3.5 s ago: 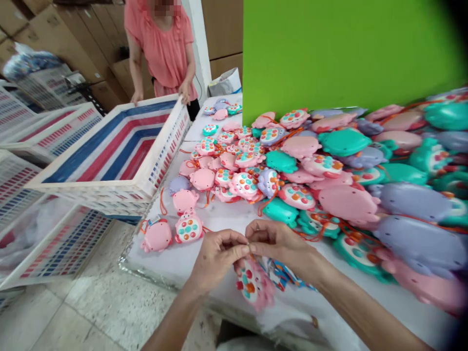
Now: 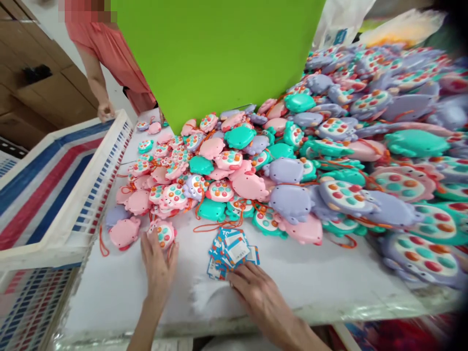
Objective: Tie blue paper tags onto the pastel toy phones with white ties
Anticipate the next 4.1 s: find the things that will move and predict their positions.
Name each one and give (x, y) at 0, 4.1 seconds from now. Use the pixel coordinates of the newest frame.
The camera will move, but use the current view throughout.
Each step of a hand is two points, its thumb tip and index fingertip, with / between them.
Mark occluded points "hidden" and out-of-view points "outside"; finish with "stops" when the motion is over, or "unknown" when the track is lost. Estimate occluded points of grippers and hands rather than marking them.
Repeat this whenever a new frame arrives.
pink toy phone: (163, 234) (191, 233)
left hand: (175, 243)/(156, 228) (292, 313)/(300, 300)
right hand: (234, 286)/(227, 283) (353, 291)/(353, 283)

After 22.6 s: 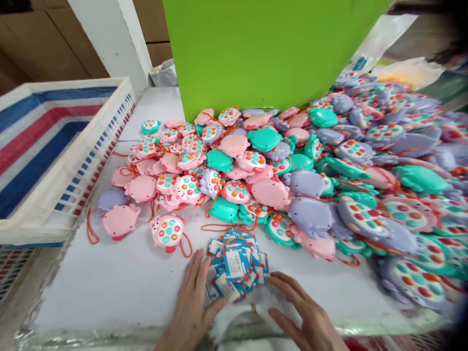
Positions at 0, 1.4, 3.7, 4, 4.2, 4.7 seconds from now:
bunch of blue paper tags: (235, 265) (252, 269) (268, 270) stops
single white tie: hidden hidden hidden hidden (276, 299) (276, 283)
left hand: (220, 296)/(210, 260) (250, 306)/(242, 272) (299, 312)/(294, 321) (289, 300)/(286, 324) (302, 305)/(303, 338) (238, 265)/(240, 244)
right hand: (275, 310)/(266, 281) (264, 275)/(254, 255) unknown

